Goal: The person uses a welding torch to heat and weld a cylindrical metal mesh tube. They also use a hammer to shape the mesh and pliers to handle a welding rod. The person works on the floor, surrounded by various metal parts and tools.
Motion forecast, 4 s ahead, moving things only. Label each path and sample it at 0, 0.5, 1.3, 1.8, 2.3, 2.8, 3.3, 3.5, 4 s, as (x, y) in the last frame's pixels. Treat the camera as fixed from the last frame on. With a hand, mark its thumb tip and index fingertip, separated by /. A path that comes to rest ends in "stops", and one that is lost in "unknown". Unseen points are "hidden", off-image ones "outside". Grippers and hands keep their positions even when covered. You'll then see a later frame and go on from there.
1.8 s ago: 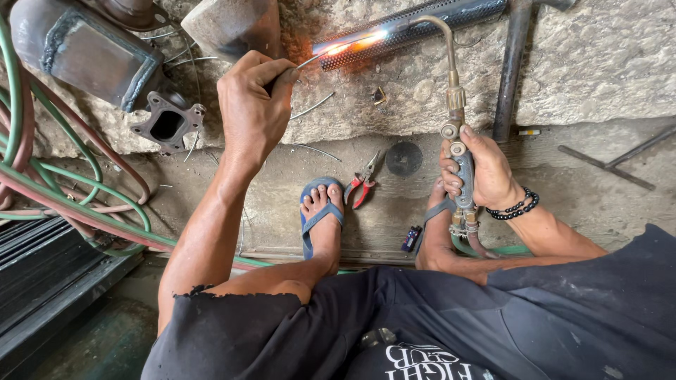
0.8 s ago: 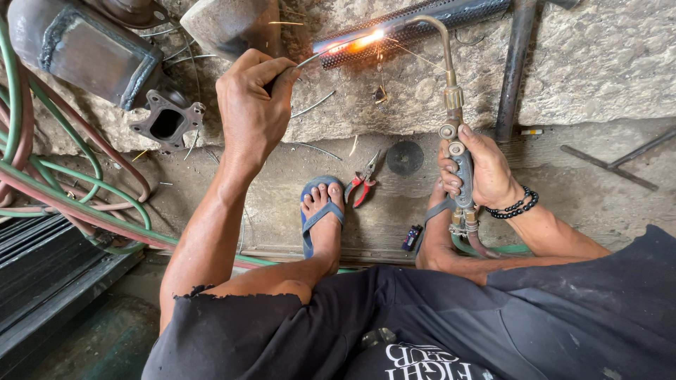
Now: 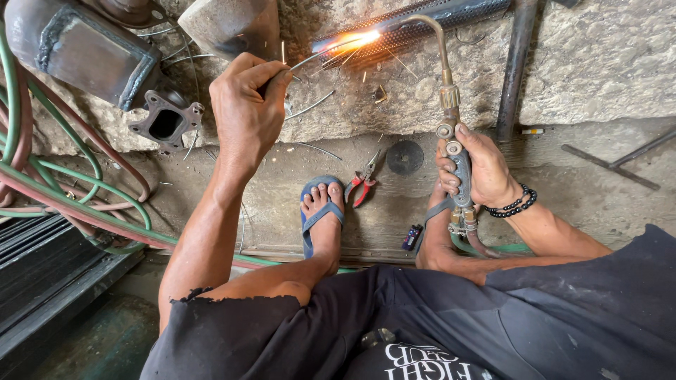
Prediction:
brass gas welding torch: (450, 126) (447, 124) (491, 125) (507, 234) hidden outside outside outside outside
thin welding rod: (311, 57) (308, 59) (274, 68) (262, 128) (269, 138) (266, 135) (269, 132) (273, 135) (262, 116)
left hand: (289, 79)/(290, 72) (286, 81)/(289, 78) (240, 103)/(244, 98) (238, 171)/(235, 166) (250, 182)/(253, 179) (263, 185)/(264, 179) (270, 183)/(268, 176) (275, 186)/(273, 180) (256, 183)/(250, 173)
right hand: (461, 131)/(444, 157) (456, 131)/(442, 158) (500, 125)/(472, 148) (494, 143)/(479, 162) (533, 86)/(512, 120) (507, 107)/(508, 119) (580, 101)/(560, 97) (620, 74)/(633, 73) (655, 61)/outside

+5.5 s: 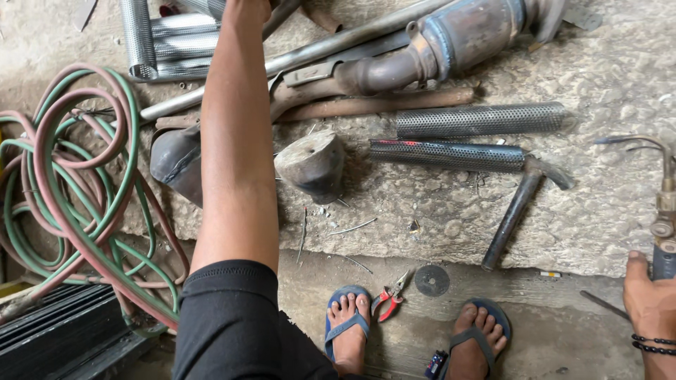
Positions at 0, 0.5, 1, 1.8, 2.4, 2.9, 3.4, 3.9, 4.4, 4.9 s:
brass gas welding torch: (664, 227) (667, 244) (671, 265) stops
perforated metal tube with dark welded seam: (447, 154) (447, 154) (447, 154) (447, 154) (447, 154) (447, 154) (447, 154) (447, 154) (469, 164) (491, 188)
perforated metal tube with open seam: hidden hidden (213, 112) outside outside outside (376, 363) (345, 268) (391, 262) (392, 262)
metal claw hammer: (515, 211) (515, 211) (515, 211) (515, 211) (515, 211) (515, 211) (515, 211) (508, 212) (578, 212) (663, 198)

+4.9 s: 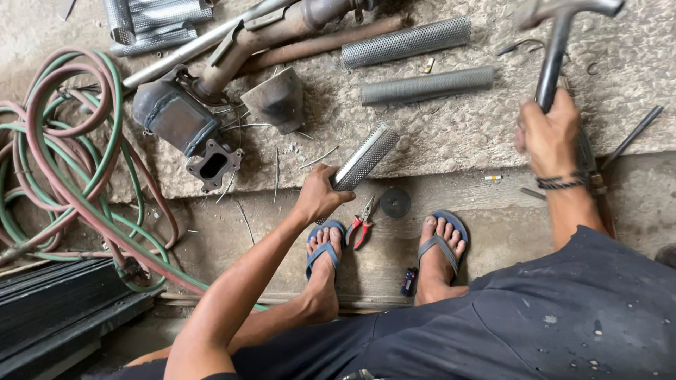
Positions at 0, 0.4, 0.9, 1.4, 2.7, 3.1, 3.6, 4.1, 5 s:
perforated metal tube with dark welded seam: (427, 85) (434, 109) (437, 63) (408, 59) (391, 87) stops
perforated metal tube: (406, 42) (406, 42) (406, 42) (376, 56) (363, 85) stops
perforated metal tube with open seam: (357, 169) (354, 165) (351, 159) (380, 150) (391, 140) (390, 141) (390, 140) (398, 136) (398, 134)
metal claw hammer: (551, 61) (459, 145) (476, 102) (460, 90) (450, 152) (442, 146) (442, 140) (489, 130) (484, 143)
left hand: (357, 202)/(344, 176) (354, 201)/(336, 177) (351, 194)/(333, 165) (374, 179)/(362, 150) (388, 165)/(381, 133) stops
right hand: (525, 107)/(529, 106) (473, 174)/(483, 175) (481, 131)/(495, 134) (462, 118)/(478, 122) (448, 176)/(470, 180) (439, 169)/(451, 171) (441, 165)/(462, 171) (483, 157)/(488, 169) (489, 158)/(477, 164)

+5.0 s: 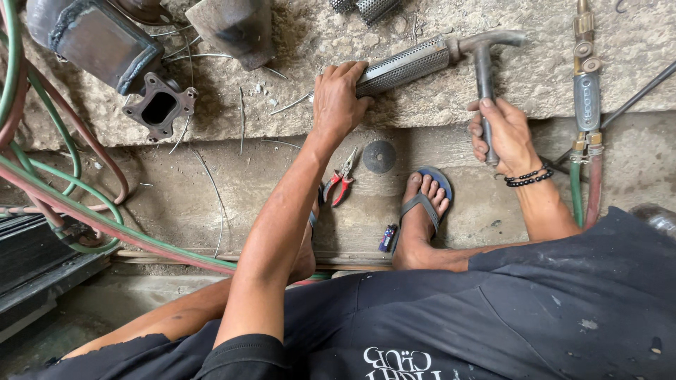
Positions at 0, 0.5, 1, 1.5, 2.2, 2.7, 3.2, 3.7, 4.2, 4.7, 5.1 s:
perforated metal tube with open seam: (384, 74) (380, 74) (379, 72) (378, 72) (379, 72) (380, 72) (375, 68) (375, 67) (376, 77) (378, 85) (377, 89)
metal claw hammer: (485, 90) (472, 88) (460, 91) (460, 91) (471, 92) (470, 92) (468, 88) (471, 87) (508, 76) stops
left hand: (370, 107)/(363, 67) (366, 105)/(362, 65) (365, 103)/(362, 61) (370, 104)/(366, 59) (364, 102)/(362, 65) (357, 100)/(362, 65) (394, 88)/(377, 53) (414, 74)/(400, 46) (411, 99)/(409, 64) (404, 105)/(405, 69) (406, 103)/(404, 73)
right hand: (487, 109)/(473, 115) (462, 118)/(471, 119) (459, 120)/(469, 104) (456, 121)/(473, 101) (469, 122)/(481, 108) (468, 122)/(479, 109) (463, 106)/(482, 95) (466, 108)/(479, 98) (468, 92)/(498, 64) (429, 110)/(435, 71) (426, 109)/(429, 74)

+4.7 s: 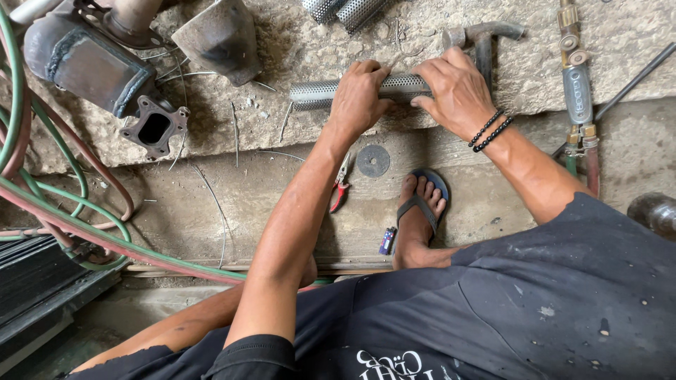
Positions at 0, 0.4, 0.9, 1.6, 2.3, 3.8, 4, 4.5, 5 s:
perforated metal tube with open seam: (361, 92) (361, 96) (360, 99) (359, 94) (359, 103) (376, 96) (369, 84) (365, 74) (365, 72)
metal claw hammer: (484, 74) (484, 74) (484, 74) (484, 74) (484, 74) (484, 74) (480, 72) (476, 79) (467, 80)
left hand: (390, 109)/(387, 74) (391, 107)/(387, 78) (399, 114)/(390, 88) (370, 102)/(388, 79) (386, 115)/(379, 90) (372, 130)/(358, 87) (354, 108)/(357, 79) (345, 104)/(350, 67) (347, 103)/(350, 65)
right hand: (413, 113)/(416, 75) (410, 113)/(411, 78) (413, 115)/(408, 85) (413, 109)/(409, 81) (414, 101)/(436, 78) (430, 77)/(424, 82) (463, 82)/(488, 66) (470, 99)/(484, 87) (461, 100)/(473, 87)

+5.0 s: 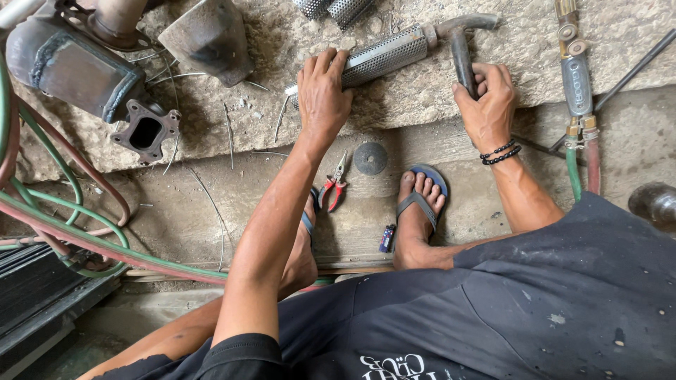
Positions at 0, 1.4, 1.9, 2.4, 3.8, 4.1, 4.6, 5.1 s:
brass gas welding torch: (569, 34) (563, 35) (549, 69) (534, 106) (480, 157) (476, 173) (446, 181) (442, 174)
perforated metal tube with open seam: (360, 65) (346, 76) stops
metal claw hammer: (465, 71) (438, 102) stops
small purple lighter: (388, 239) (388, 239) (388, 239) (388, 239) hidden (397, 217) (337, 86) (354, 86)
left hand: (342, 98)/(345, 59) (323, 164)/(313, 160) (324, 199)/(319, 193) (277, 190)/(268, 197) (386, 250)/(384, 244) (399, 234)/(392, 220) (312, 67)/(352, 82) (335, 58)/(356, 70)
right hand: (459, 91)/(472, 78) (560, 75)/(594, 51) unknown

